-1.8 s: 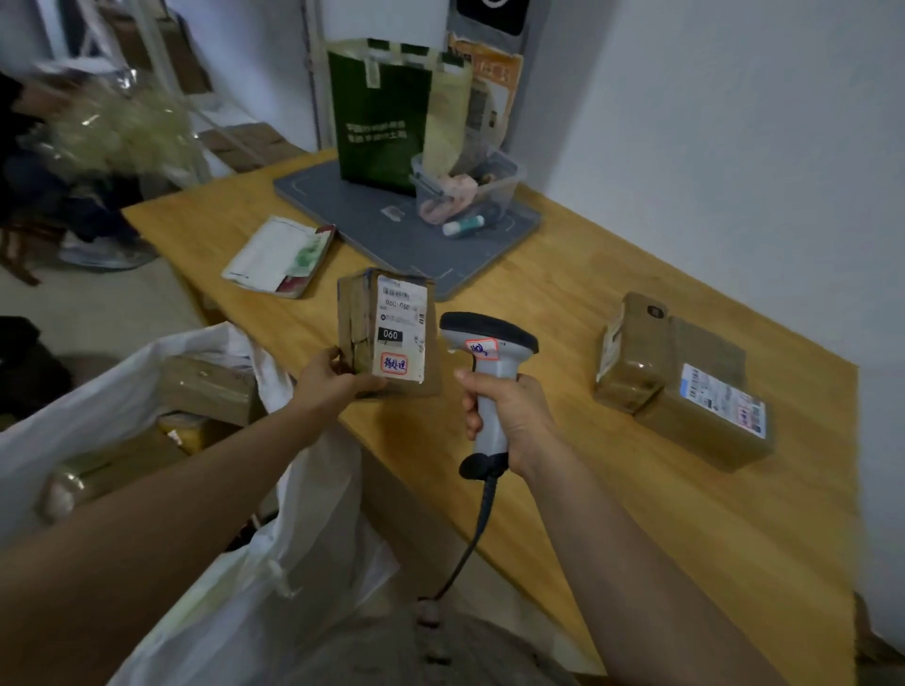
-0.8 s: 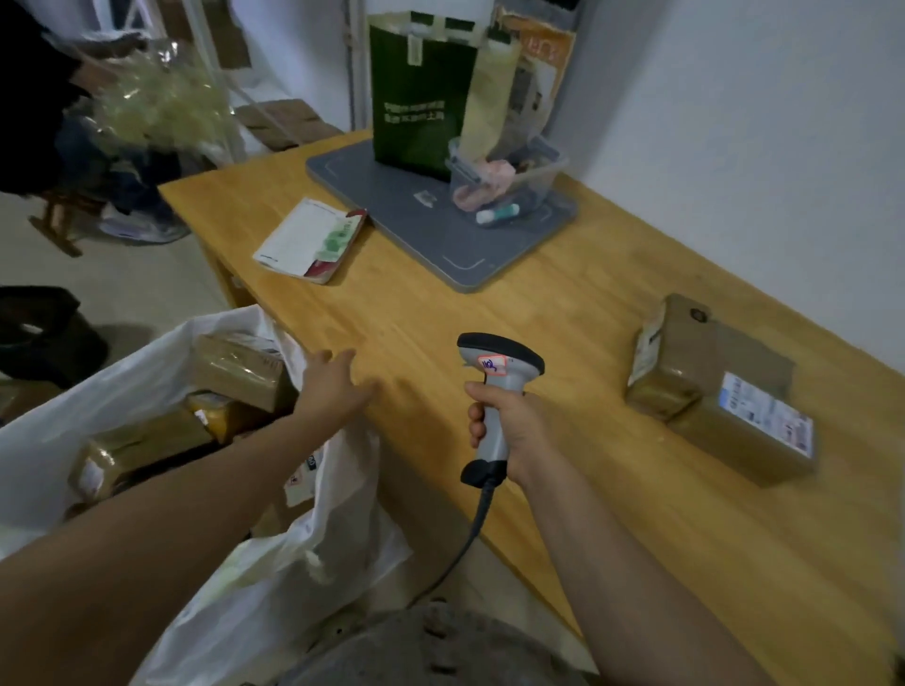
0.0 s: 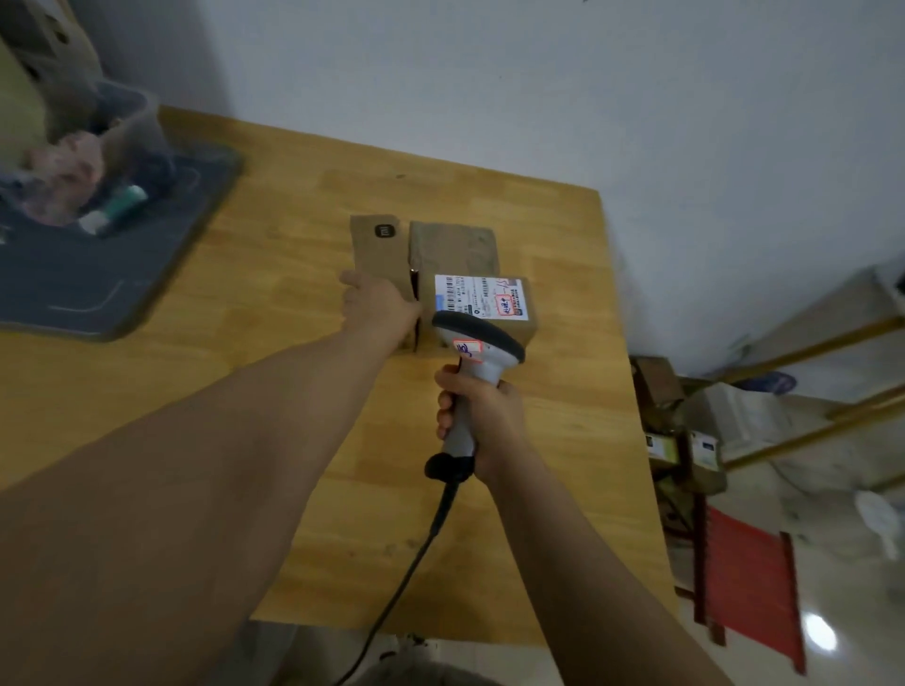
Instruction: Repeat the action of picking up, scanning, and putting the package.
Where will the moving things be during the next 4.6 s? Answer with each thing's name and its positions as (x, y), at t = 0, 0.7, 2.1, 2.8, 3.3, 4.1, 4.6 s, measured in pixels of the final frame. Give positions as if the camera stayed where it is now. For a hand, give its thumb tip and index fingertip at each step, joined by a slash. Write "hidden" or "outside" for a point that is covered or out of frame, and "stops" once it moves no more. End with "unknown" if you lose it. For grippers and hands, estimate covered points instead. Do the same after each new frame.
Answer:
handheld barcode scanner: (474, 371) (393, 401) (202, 488) (181, 499) (216, 482) outside (275, 430)
cardboard box with round black logo: (383, 269) (234, 413) (159, 585) (155, 586) (166, 577) outside outside
left hand: (428, 302)/(339, 275) (296, 471)/(197, 378) (200, 559)/(107, 462) (200, 553)/(102, 461) (203, 554)/(105, 478) outside (133, 474)/(86, 447)
right hand: (434, 385)/(446, 387) (355, 420)/(366, 423) (162, 531)/(203, 537) (148, 544)/(193, 545) (178, 520)/(214, 518) outside (226, 448)/(242, 445)

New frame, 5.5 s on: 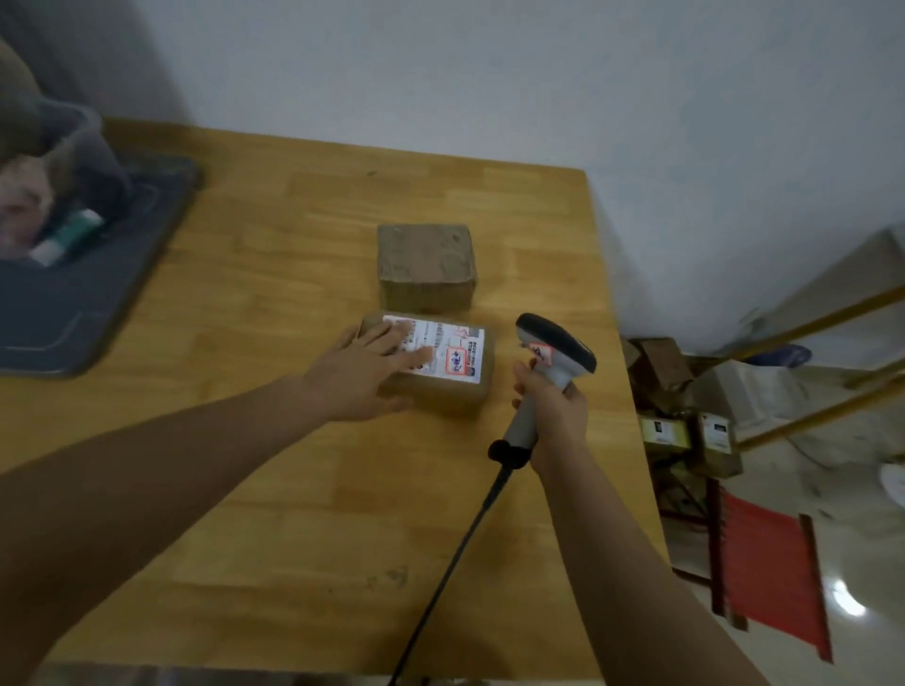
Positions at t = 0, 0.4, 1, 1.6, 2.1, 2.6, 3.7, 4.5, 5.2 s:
handheld barcode scanner: (547, 373) (438, 392) (274, 454) (43, 558) outside outside (281, 428) (504, 353) (486, 384)
cardboard box with blue-cornered label: (431, 361) (356, 432) (105, 459) outside outside outside hidden hidden hidden
small tape-wrapped cardboard box: (426, 265) (426, 265) (426, 265) (426, 265) (426, 265) (426, 265) (426, 265) (416, 275) (371, 398)
left hand: (412, 399)/(428, 344) (313, 415)/(302, 408) (64, 417)/(35, 379) outside outside outside (177, 447)/(131, 385) (417, 335)/(410, 260) (350, 432)/(342, 379)
right hand: (514, 367)/(523, 371) (403, 406)/(416, 403) (229, 494)/(251, 499) (34, 621)/(40, 603) outside outside (241, 454)/(250, 460) (469, 359)/(475, 366) (452, 392)/(464, 404)

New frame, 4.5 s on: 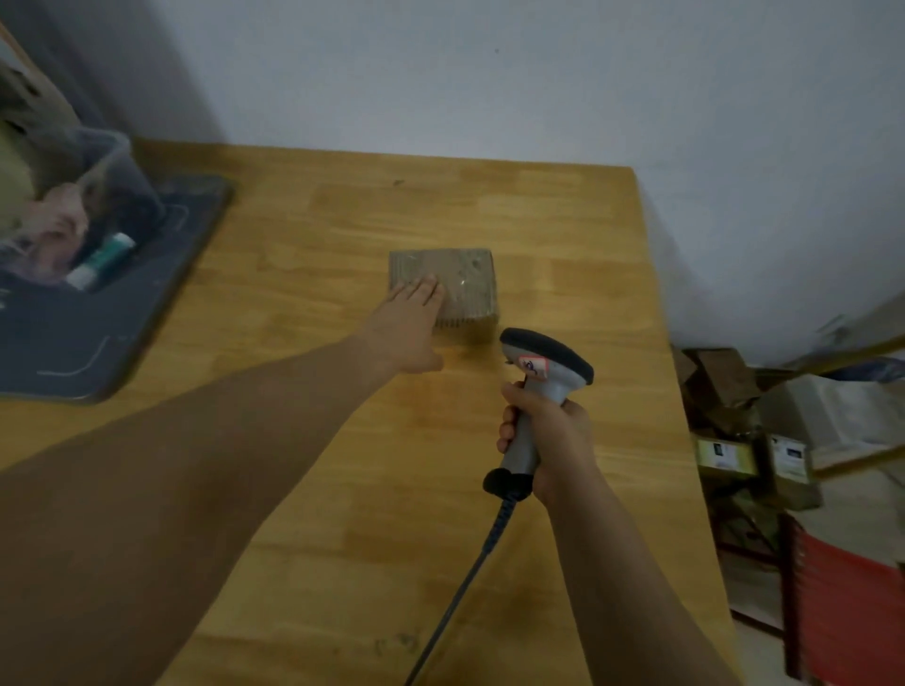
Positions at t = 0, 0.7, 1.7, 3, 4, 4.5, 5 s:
handheld barcode scanner: (542, 388) (518, 429) (255, 549) outside outside outside outside
small tape-wrapped cardboard box: (445, 293) (379, 449) (53, 506) outside outside outside outside
left hand: (445, 360)/(439, 277) (364, 477)/(362, 411) (125, 493)/(120, 474) outside outside outside outside
right hand: (500, 394)/(507, 403) (478, 435)/(491, 451) (217, 597)/(247, 601) outside outside outside outside

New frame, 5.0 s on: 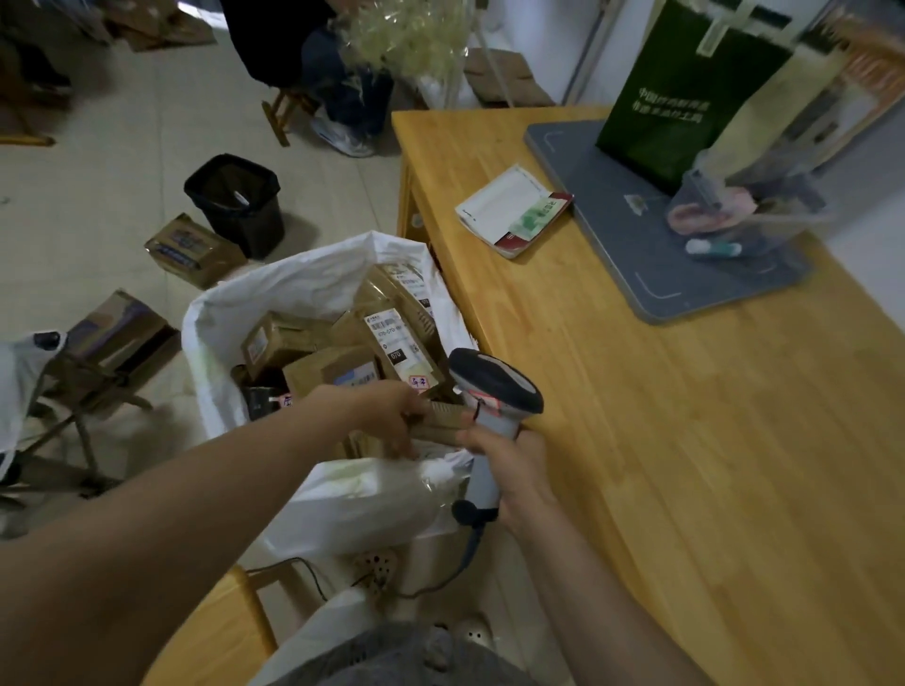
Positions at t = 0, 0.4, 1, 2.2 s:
handheld barcode scanner: (493, 407) (434, 372) (438, 355) (494, 392)
small tape-wrapped cardboard box: (424, 429) (372, 422) stops
left hand: (414, 448)/(429, 429) (241, 365)/(232, 356) (192, 317)/(185, 344) (360, 345)/(307, 285)
right hand: (456, 438)/(468, 424) (418, 407)/(430, 394) (424, 395)/(433, 378) (462, 392)/(477, 403)

